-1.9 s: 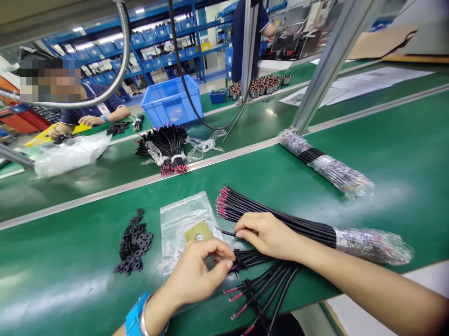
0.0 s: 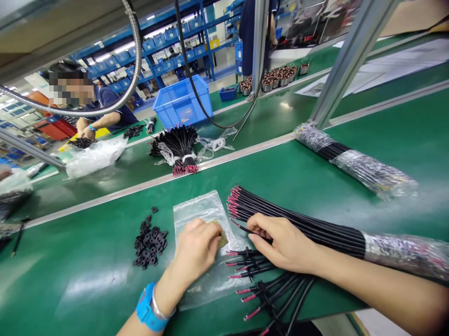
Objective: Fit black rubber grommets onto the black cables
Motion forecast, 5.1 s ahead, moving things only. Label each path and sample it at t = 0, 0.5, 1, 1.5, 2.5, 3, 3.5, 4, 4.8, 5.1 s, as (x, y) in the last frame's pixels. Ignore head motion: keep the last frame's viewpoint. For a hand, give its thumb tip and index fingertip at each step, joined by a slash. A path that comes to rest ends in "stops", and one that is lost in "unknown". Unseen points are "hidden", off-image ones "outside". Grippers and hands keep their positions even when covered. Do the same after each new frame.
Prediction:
black rubber grommet: (192, 227) (224, 231) (229, 233) (235, 237) (245, 243) (248, 261) (246, 259) hidden hidden hidden
black cable with red tips: (253, 232) (252, 238) (251, 237) (254, 240) (250, 243) (263, 257) (260, 258) hidden hidden hidden
black cable with red tips: hidden hidden hidden hidden hidden hidden (248, 228) (254, 239) stops
left hand: (215, 236)/(221, 235) (220, 229)/(211, 228) (226, 235)/(216, 236) (241, 249)/(233, 235) (240, 245)/(237, 234) (243, 266)/(246, 259) (240, 265)/(246, 255) (243, 264)/(229, 215) (152, 213)/(152, 208) (163, 210)/(165, 210)
right hand: (255, 235)/(253, 236) (252, 239)/(248, 243) (252, 238)/(248, 243) (255, 242)/(253, 245) (253, 240)/(254, 248) (256, 231)/(253, 231) (259, 228)/(261, 230) (253, 251)/(252, 239) (251, 238)/(262, 242) (250, 238)/(261, 241)

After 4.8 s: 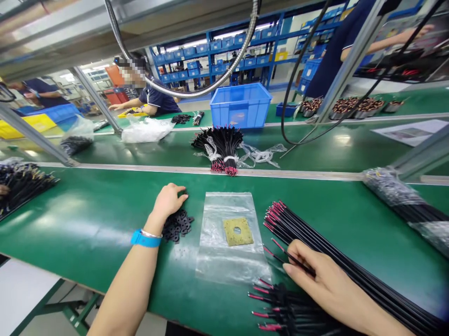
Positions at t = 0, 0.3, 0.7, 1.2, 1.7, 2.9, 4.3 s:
black rubber grommet: (195, 193) (198, 194) (232, 216) (248, 228) (260, 239) (278, 247) hidden
left hand: (185, 194)/(185, 190) (200, 196)/(200, 196) (235, 213)/(233, 211) (245, 230)/(245, 230) (256, 239)/(255, 244) (285, 264)/(269, 250) (192, 192)/(193, 186)
right hand: (287, 261)/(300, 272) (287, 261)/(300, 270) (291, 262)/(302, 270) (295, 261)/(298, 265) (295, 262)/(292, 264) (300, 263)/(306, 270) (283, 276)/(287, 267)

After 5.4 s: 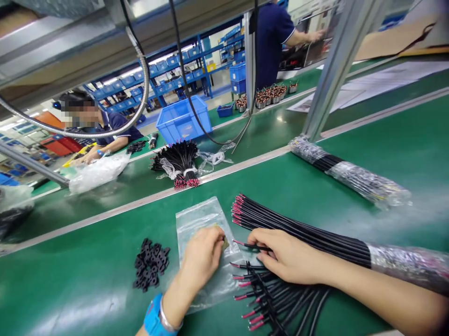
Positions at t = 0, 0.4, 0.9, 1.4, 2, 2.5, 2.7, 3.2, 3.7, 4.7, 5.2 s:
black rubber grommet: hidden (230, 241) (242, 246) (247, 250) (252, 251) (254, 255) (253, 258) hidden hidden hidden hidden
black cable with red tips: (257, 247) (258, 245) (258, 248) (255, 251) (258, 253) (259, 256) (260, 259) hidden hidden hidden hidden
black cable with red tips: hidden hidden hidden hidden hidden hidden hidden hidden (251, 235) (250, 240) (254, 244)
clear zip bag with yellow pad: (201, 222) (201, 222) (201, 222) (201, 222) (201, 222) (201, 222) (201, 222) (201, 222) (193, 256) (195, 229) (200, 224)
left hand: (219, 242)/(224, 240) (226, 237)/(217, 233) (241, 251)/(229, 238) (257, 258)/(247, 252) (255, 259)/(253, 245) (248, 254)/(245, 240) (232, 243)/(235, 237) (254, 289)/(262, 276) (262, 286)/(262, 259) (229, 242)/(230, 223) (139, 247)/(144, 245)
right hand: (263, 254)/(251, 250) (257, 248)/(255, 253) (259, 251)/(257, 254) (262, 251)/(263, 258) (260, 252)/(265, 259) (260, 256)/(266, 262) (260, 258)/(265, 263) (266, 239)/(263, 240) (269, 239)/(266, 244) (253, 243)/(257, 250) (253, 248)/(255, 251)

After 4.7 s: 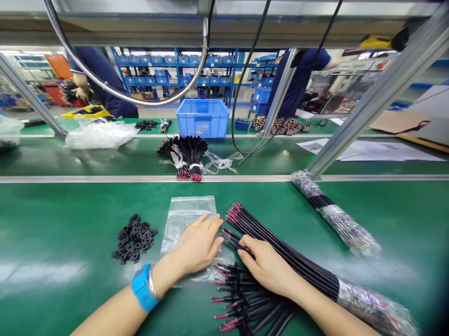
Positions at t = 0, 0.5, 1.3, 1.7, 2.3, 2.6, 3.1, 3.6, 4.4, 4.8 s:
black rubber grommet: hidden hidden (201, 231) (211, 235) (222, 240) (225, 242) (228, 243) (225, 243) (239, 261) (240, 266)
black cable with red tips: (240, 245) (241, 250) (246, 257) (243, 255) (256, 249) (260, 242) (254, 254) (253, 248) (253, 262) (253, 264)
clear zip bag with yellow pad: (189, 219) (200, 217) stops
left hand: (221, 240)/(226, 224) (133, 218)/(137, 218) (205, 238)/(203, 227) (211, 236)/(211, 238) (223, 233)/(216, 242) (224, 236)/(217, 244) (228, 241)/(219, 248) (224, 244)/(218, 251) (242, 269)/(234, 266) (249, 279)/(242, 263)
right hand: (242, 248)/(244, 256) (240, 253)/(241, 256) (240, 273)/(246, 260) (237, 269)/(244, 259) (250, 261)/(258, 254) (255, 254)/(261, 248) (247, 260)/(254, 268) (247, 252)/(251, 260) (248, 267)/(251, 271) (245, 271)/(251, 274)

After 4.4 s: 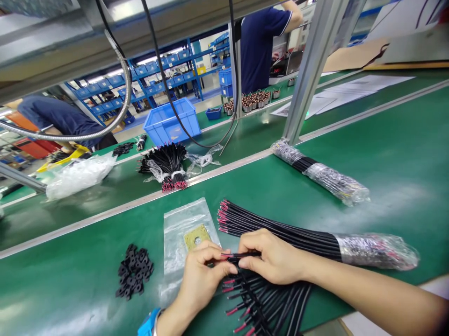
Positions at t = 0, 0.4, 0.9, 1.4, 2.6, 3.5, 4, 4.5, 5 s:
black rubber grommet: hidden hidden hidden hidden hidden (217, 247) (228, 259) (237, 263) (234, 260)
black cable with red tips: hidden hidden hidden (242, 248) (240, 243) (235, 250) (235, 258) (241, 264) (240, 258)
left hand: (239, 267)/(231, 266) (247, 274)/(239, 259) (233, 266)/(230, 251) (198, 255)/(204, 239) (200, 244)/(208, 236) (218, 254)/(209, 242) (237, 267)/(231, 255) (247, 270)/(244, 262) (227, 265)/(228, 246)
right hand: (242, 263)/(247, 266) (241, 267)/(249, 268) (240, 263)/(249, 264) (241, 250)/(238, 252) (240, 246)/(234, 247) (241, 251)/(235, 254) (245, 257)/(245, 264) (243, 257)/(248, 270) (242, 256)/(246, 264)

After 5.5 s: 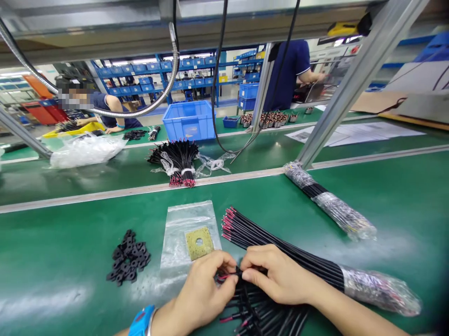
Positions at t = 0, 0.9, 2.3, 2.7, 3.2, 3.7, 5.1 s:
black rubber grommet: hidden hidden hidden hidden (216, 246) (227, 255) (238, 267)
black cable with red tips: hidden (237, 255) (242, 258) (245, 259) (251, 258) (250, 262) (251, 267)
left hand: (230, 279)/(236, 271) (232, 284)/(237, 273) (142, 245)/(147, 243) (204, 243)/(213, 241) (214, 242)/(209, 234) (231, 264)/(218, 241) (237, 275)/(232, 250)
right hand: (246, 268)/(248, 274) (247, 259)/(240, 258) (241, 263)/(244, 260) (244, 259)/(243, 260) (244, 261)/(247, 268) (246, 264)/(247, 267) (251, 268)/(251, 274)

